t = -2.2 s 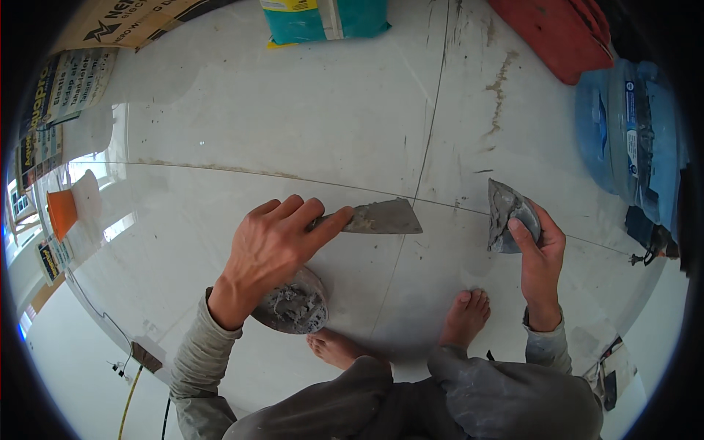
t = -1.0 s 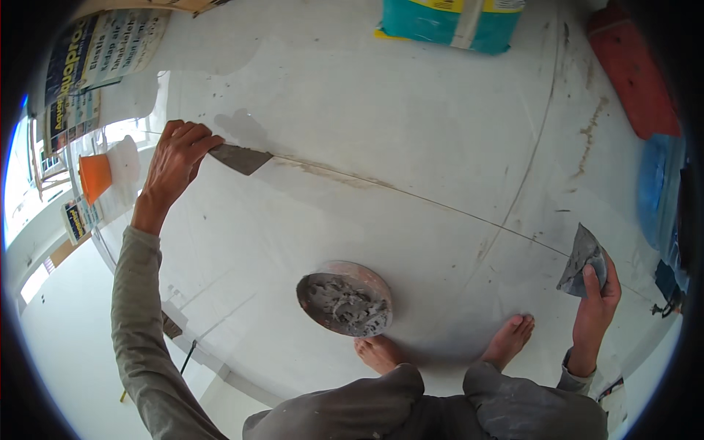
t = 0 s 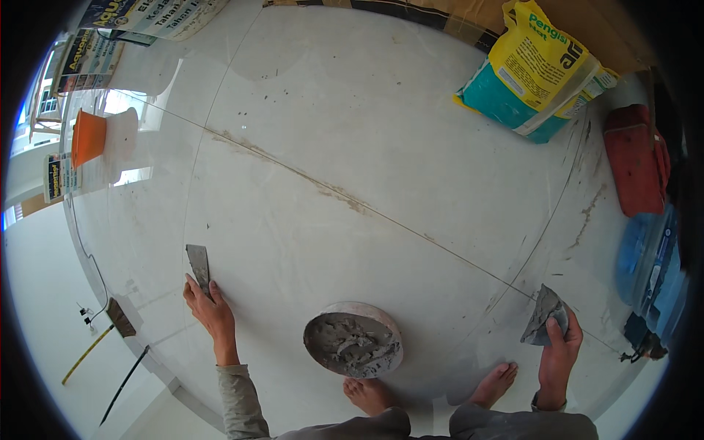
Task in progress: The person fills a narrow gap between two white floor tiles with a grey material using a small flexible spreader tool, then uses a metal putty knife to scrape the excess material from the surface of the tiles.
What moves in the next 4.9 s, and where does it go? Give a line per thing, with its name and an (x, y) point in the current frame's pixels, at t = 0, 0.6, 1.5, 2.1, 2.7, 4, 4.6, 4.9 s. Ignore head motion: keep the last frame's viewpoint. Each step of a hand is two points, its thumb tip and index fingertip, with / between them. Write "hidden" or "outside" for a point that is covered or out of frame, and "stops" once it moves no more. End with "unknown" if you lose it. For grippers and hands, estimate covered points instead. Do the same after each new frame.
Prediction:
metal putty knife with yellow-green handle: (201, 277) (160, 262) stops
small grout-covered flexible spreader: (544, 317) (552, 318) (541, 315) (513, 284) (486, 249) (437, 213) (356, 245) (347, 209)
round bowl of grey grout: (353, 341) (353, 341) (353, 341) (353, 341) (360, 338) (235, 283) (225, 273) (202, 250)
left hand: (208, 281)/(186, 269) (220, 139)/(202, 118) (257, 183)/(250, 141) (244, 280)/(229, 257) (314, 332)/(314, 314) (230, 299)/(235, 291) (209, 282)/(213, 272) (192, 268)/(196, 260)
right hand: (551, 319)/(555, 298) (558, 317)/(563, 299) (547, 316)/(553, 296) (515, 294)/(522, 272) (493, 272)/(490, 251) (420, 239)/(415, 211) (377, 261)/(364, 227) (358, 246)/(346, 209)

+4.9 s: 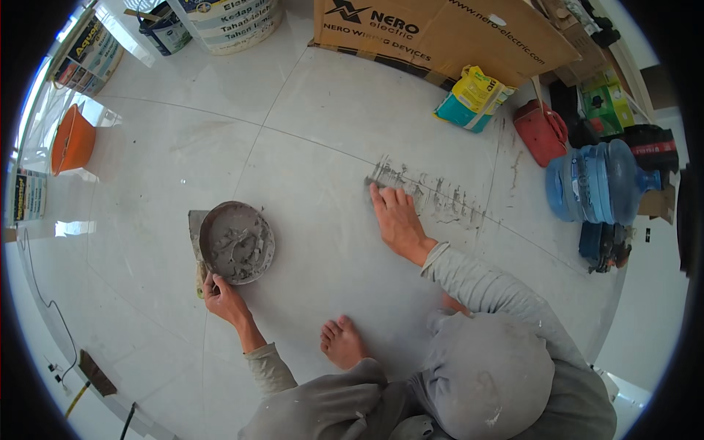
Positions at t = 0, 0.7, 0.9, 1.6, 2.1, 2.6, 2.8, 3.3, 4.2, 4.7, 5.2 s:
small grout-covered flexible spreader: (375, 185) (345, 149) (327, 190) (300, 158) (272, 172) (262, 131) (262, 148) (283, 128) (404, 188) (490, 224) (445, 204)
round bowl of grey grout: (238, 242) (204, 253) stops
left hand: (211, 274)/(210, 269) (201, 291)/(195, 286) (201, 296)/(194, 289) (201, 297)/(198, 291) (204, 297)/(200, 291) (203, 297)/(201, 289) (204, 299)/(202, 292) (204, 298)/(201, 292) (202, 295)/(197, 287) (193, 296)/(188, 289) (185, 287)/(188, 281)
right hand: (384, 210)/(375, 184) (359, 170)/(348, 149) (345, 190)/(332, 169) (312, 173)/(302, 158) (287, 173)/(281, 166) (271, 152)/(268, 144) (276, 153)/(269, 148) (302, 115)/(276, 122) (428, 182)/(402, 185) (492, 232)/(491, 211) (438, 225)/(451, 201)

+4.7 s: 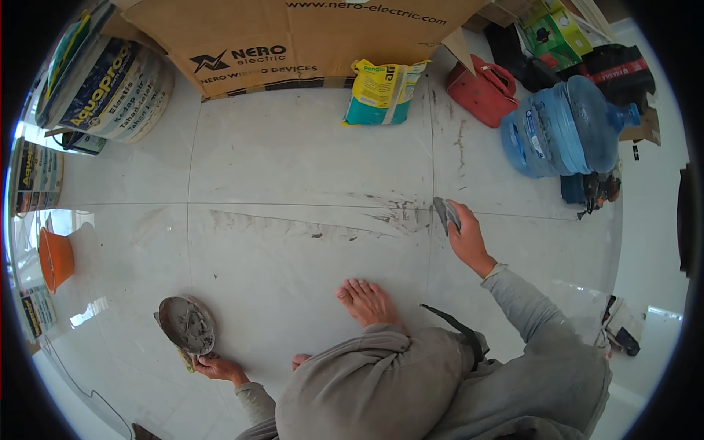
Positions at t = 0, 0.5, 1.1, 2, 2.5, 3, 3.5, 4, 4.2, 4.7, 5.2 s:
small grout-covered flexible spreader: (445, 214) (389, 211) (445, 208) (291, 201) (243, 209) (275, 123) (267, 139) (260, 150) (262, 147) (254, 149) (281, 133)
large NERO electric cardboard box: (308, 38) (308, 38) (308, 38) (308, 38) (308, 38) (308, 38) (300, 17) (338, 19) (344, 19) (340, 40) (340, 40)
left hand: (197, 355)/(192, 349) (190, 348)/(192, 340) (210, 342)/(211, 335) (204, 353)/(201, 349) (194, 356)/(183, 351) (162, 257)/(151, 242) (235, 93)/(221, 79) (255, 95)/(244, 77) (246, 101)/(248, 77) (161, 226)/(157, 208) (184, 358)/(175, 354)
right hand: (451, 223)/(443, 201) (387, 234)/(394, 206) (442, 218)/(451, 201) (296, 208)/(295, 186) (242, 207)/(239, 193) (279, 112)/(268, 110) (270, 126)/(264, 125) (266, 139)/(258, 137) (268, 138)/(259, 136) (265, 137)/(254, 133) (284, 122)/(275, 116)

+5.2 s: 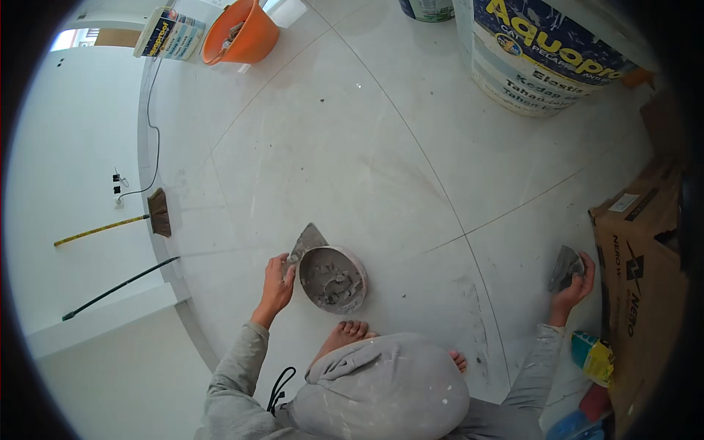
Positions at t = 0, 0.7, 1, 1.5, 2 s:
metal putty knife with yellow-green handle: (299, 251) (394, 182) (619, 131) (630, 131) (609, 153)
left hand: (293, 265)/(287, 250) (397, 200)/(397, 197) (607, 145)/(603, 145) (623, 141)/(617, 140) (599, 169)/(594, 156)

